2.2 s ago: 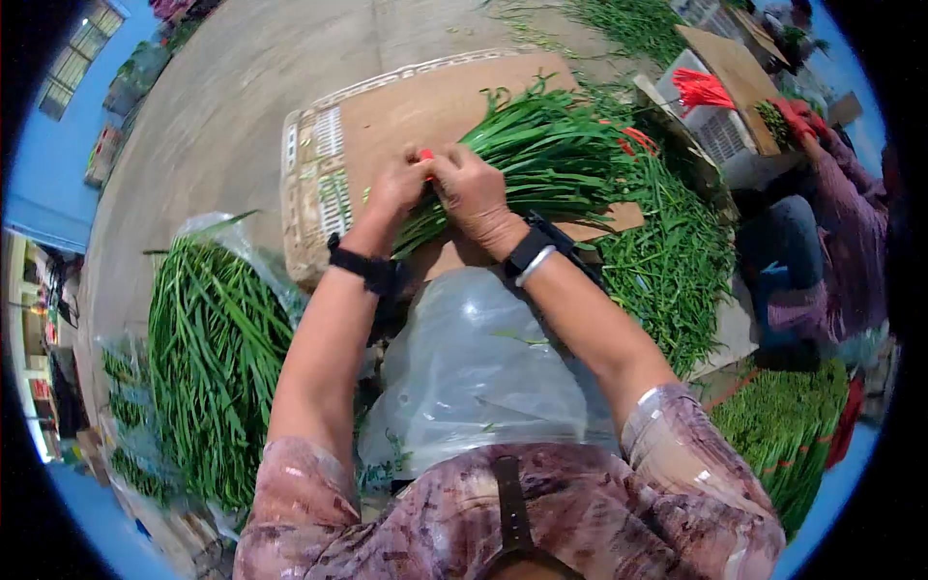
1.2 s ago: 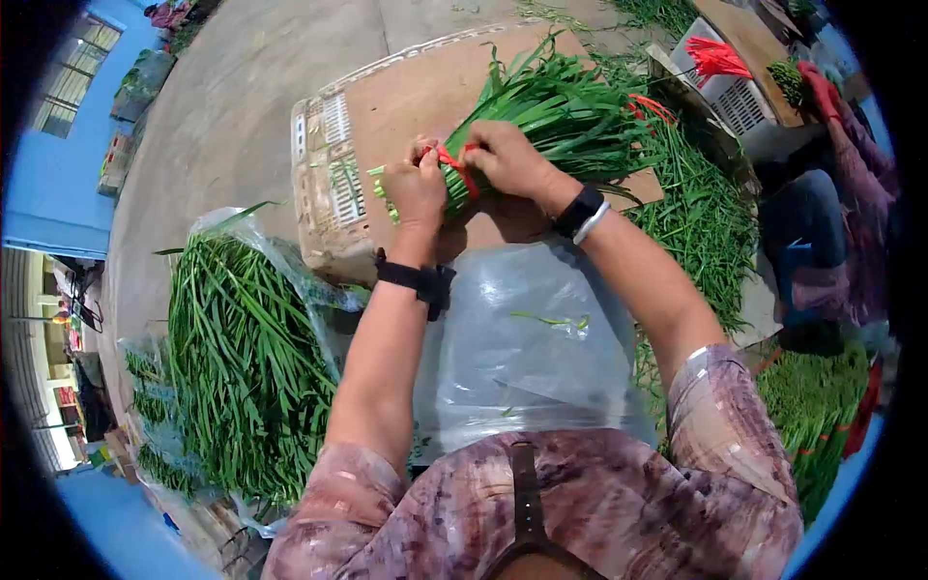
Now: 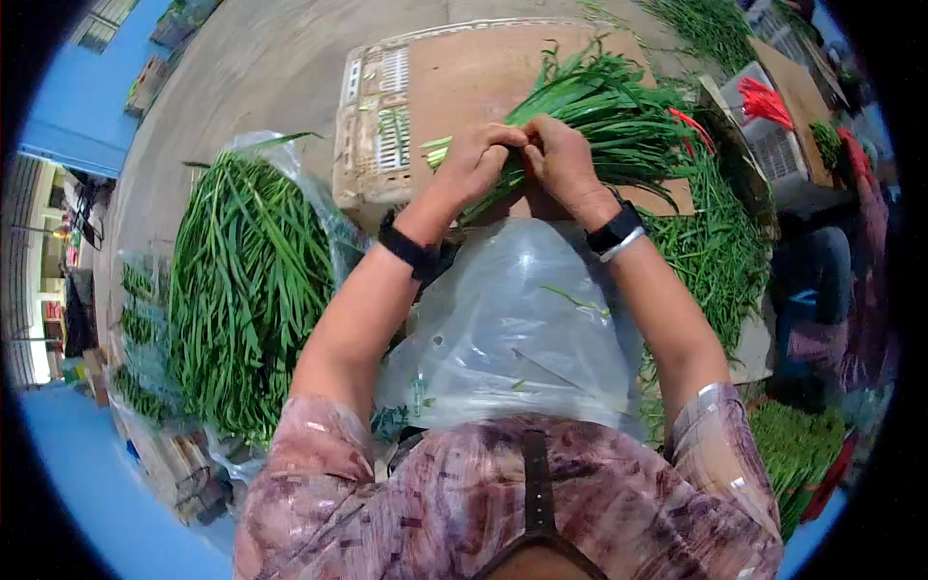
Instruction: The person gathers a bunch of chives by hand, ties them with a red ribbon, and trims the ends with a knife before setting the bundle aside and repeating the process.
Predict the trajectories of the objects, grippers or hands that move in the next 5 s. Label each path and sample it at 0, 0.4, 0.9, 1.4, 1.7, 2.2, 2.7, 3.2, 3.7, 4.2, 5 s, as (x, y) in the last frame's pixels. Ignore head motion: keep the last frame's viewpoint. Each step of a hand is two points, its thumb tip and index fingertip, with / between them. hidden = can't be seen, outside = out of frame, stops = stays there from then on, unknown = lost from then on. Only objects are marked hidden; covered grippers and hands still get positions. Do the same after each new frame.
bundle of green chives: (568, 133) (546, 131) (560, 130) (559, 128) (578, 124) (541, 136) (539, 145) (597, 12) (610, 136) (585, 148) (551, 119)
red ribbon: (501, 129) (509, 137) (523, 151) (521, 148) (531, 164) (507, 138) (523, 147) (557, 150) (608, 158) hidden hidden
knife with wooden handle: hidden hidden hidden hidden hidden hidden hidden hidden hidden (663, 312) (680, 333)
left hand: (502, 150)/(519, 144) (494, 113)/(492, 114) (512, 134)/(508, 127) (498, 142)/(496, 137) (513, 150)/(511, 145) (539, 202)/(536, 189) (517, 167)/(522, 174) (679, 60)/outside (631, 165)/(624, 91) (601, 166)/(612, 123) (570, 160)/(600, 73)
right hand: (525, 145)/(529, 134) (526, 148)/(524, 137) (531, 148)/(526, 137) (531, 144)/(531, 135) (527, 124)/(523, 116) (504, 109)/(498, 94) (498, 133)/(501, 120) (618, 131)/(646, 52) (762, 200)/(743, 192) (634, 351)/(638, 358) (685, 347)/(674, 361)

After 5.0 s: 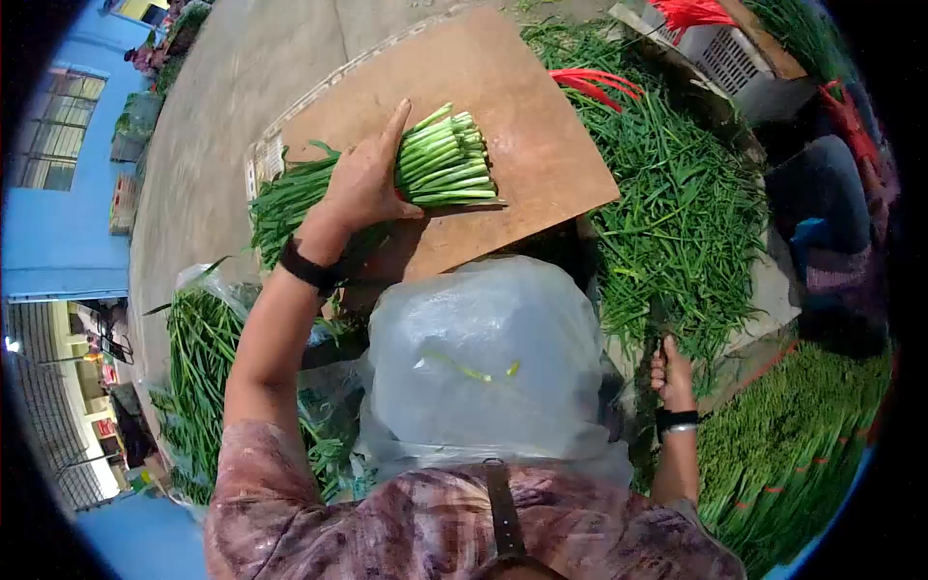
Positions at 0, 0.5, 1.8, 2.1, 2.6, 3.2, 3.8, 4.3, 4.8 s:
bundle of green chives: (370, 186) (305, 200) (317, 232) (337, 225) (338, 241) (365, 230) (368, 225) (366, 230) (360, 231)
knife with wooden handle: (660, 322) (768, 265) (591, 294) (563, 303) (472, 207) (621, 224) (581, 211) (531, 217) (518, 208)
left hand: (418, 212)/(404, 101) (359, 208)/(271, 118) (377, 212)/(308, 134) (394, 225)/(344, 139) (397, 252)/(354, 162) (447, 246)/(435, 145) (470, 235)/(465, 153) (466, 210)/(463, 179) (472, 206)/(466, 185)
right hand: (669, 337)/(659, 355) (680, 353)/(722, 319) (572, 324)/(613, 255) (559, 332)/(587, 270) (567, 326)/(560, 256) (613, 322)/(615, 288) (582, 322)/(588, 300) (547, 323)/(562, 300) (537, 306)/(553, 287)

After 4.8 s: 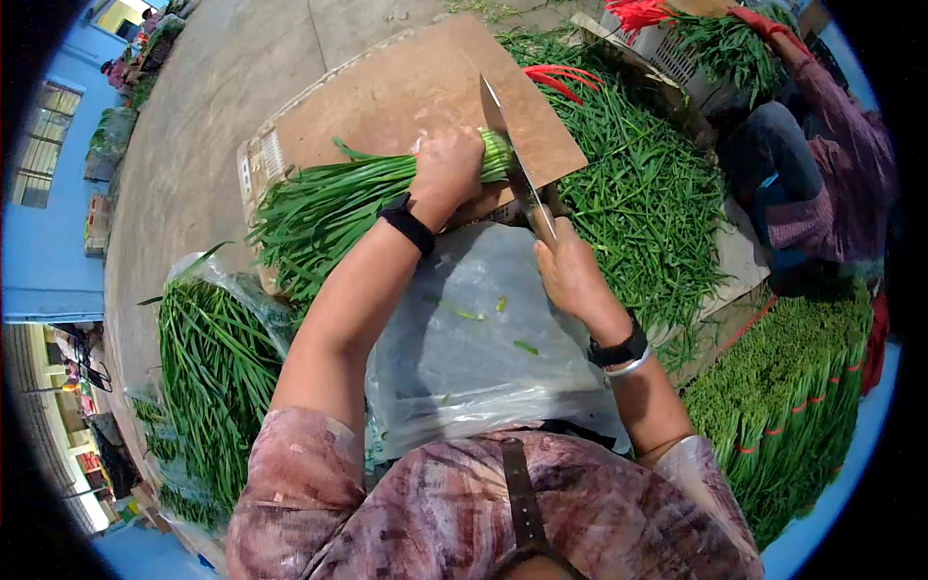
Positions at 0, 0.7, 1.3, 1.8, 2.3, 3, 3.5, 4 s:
bundle of green chives: (370, 196) (374, 192) (376, 188) (466, 207) (383, 218) (743, 547) (694, 556) (630, 558)
red ribbon: hidden hidden hidden (463, 206) (372, 217) (752, 549) (729, 562) (636, 551)
knife with wooden handle: (515, 162) (498, 158) (538, 139) (593, 248) (608, 273) hidden hidden (616, 256)
left hand: (471, 171)/(465, 153) (475, 175)/(464, 154) (467, 182)/(460, 138) (503, 218)/(490, 141) (395, 237)/(379, 176) (727, 561)/(772, 529) (646, 569)/(730, 523) (717, 460)/(752, 415)
right hand: (537, 244)/(548, 228) (526, 224)/(536, 216) (553, 185)/(552, 169) (607, 290)/(620, 274) (632, 352)/(648, 337) outside/(769, 522) (701, 563)/(719, 540) (619, 567)/(643, 552)

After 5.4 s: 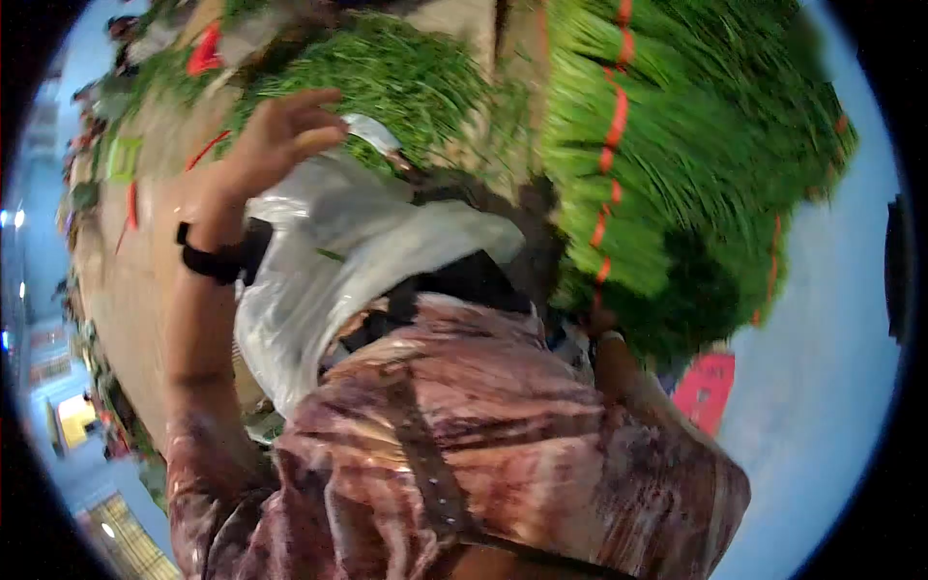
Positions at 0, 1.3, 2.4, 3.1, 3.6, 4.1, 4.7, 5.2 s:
red ribbon: hidden (202, 135) (176, 256) (200, 281) (168, 273) (178, 265) stops
left hand: (336, 136)/(336, 100) (170, 252)/(173, 245) (171, 299)/(184, 282) (207, 353)/(213, 342) (137, 363)/(146, 354) (219, 486)/(222, 493) (210, 528)/(218, 529) (233, 490)/(245, 494)
right hand: (575, 313)/(582, 300) (208, 108)/(205, 107) (204, 324)/(217, 331) (132, 316)/(140, 310) (164, 298)/(170, 293) (165, 336)/(163, 331) (229, 462)/(230, 454) (216, 460)/(217, 458)

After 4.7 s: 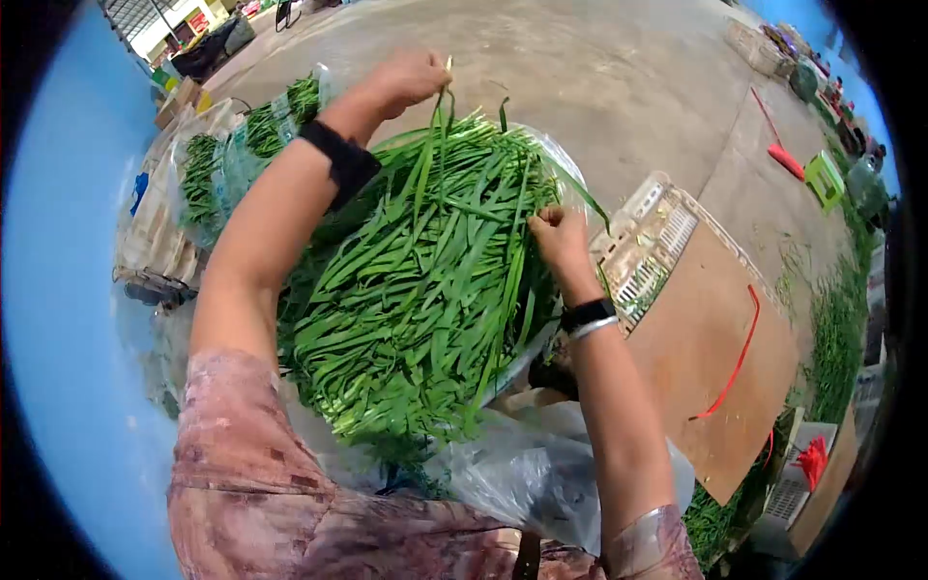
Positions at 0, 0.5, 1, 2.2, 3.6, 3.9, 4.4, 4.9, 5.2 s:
bunch of green chives: hidden (438, 212) (444, 219) (426, 206) (541, 330) (560, 369) (588, 416) (628, 509) (631, 524)
left hand: (451, 76)/(440, 89) (483, 140)/(465, 142) (484, 152)/(465, 146) (467, 144)/(466, 136) (662, 342)/(668, 295) (681, 342)/(696, 310) (753, 349)/(729, 296) (649, 525)/(645, 524) (617, 567)/(624, 546)
right hand: (530, 221)/(538, 228) (552, 233)/(554, 240) (561, 246)/(562, 253) (567, 268)/(569, 272) (668, 306)/(664, 292) (705, 343)/(686, 307) (727, 397)/(721, 372) (743, 432)/(737, 431) (737, 459)/(731, 457)

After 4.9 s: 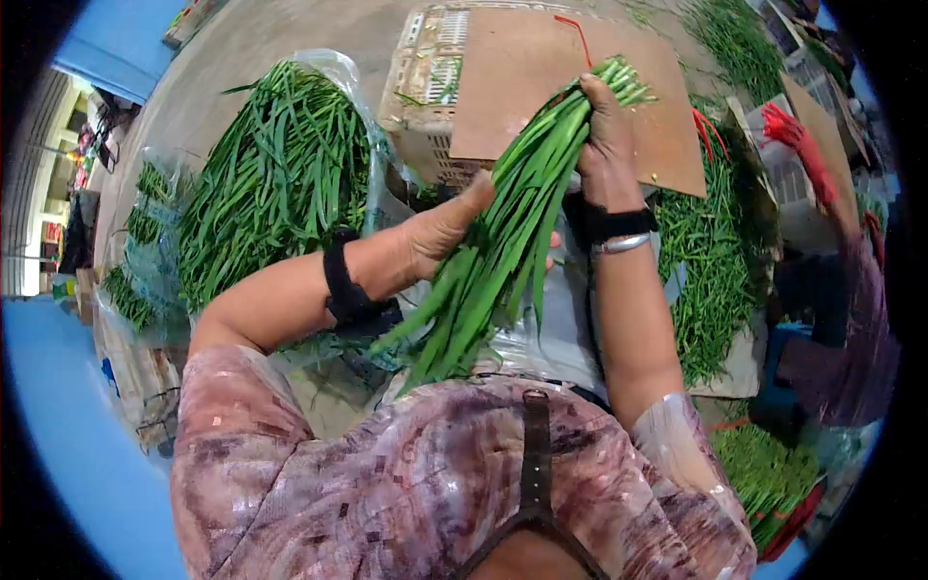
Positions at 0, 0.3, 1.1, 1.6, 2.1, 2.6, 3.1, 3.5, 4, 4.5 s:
bunch of green chives: (519, 210) (556, 232) (603, 251) (597, 254) (602, 255) (612, 249) (602, 256) stops
left hand: (488, 175)/(552, 211) (576, 280)/(573, 259) (573, 280)/(592, 276) (564, 273)/(586, 283) (568, 271)/(593, 281) (582, 275)/(606, 276) (583, 291)/(587, 288) (579, 290)/(585, 287) (577, 288)/(584, 289) (587, 294)/(591, 283)
right hand: (581, 75)/(577, 81) (615, 106)/(610, 111) (702, 260)/(698, 245) (719, 262)/(719, 254) (724, 257)/(719, 251) (695, 238)/(689, 228) (711, 245)/(715, 240) (691, 248)/(694, 250) (685, 232)/(679, 235) (670, 234)/(682, 234)

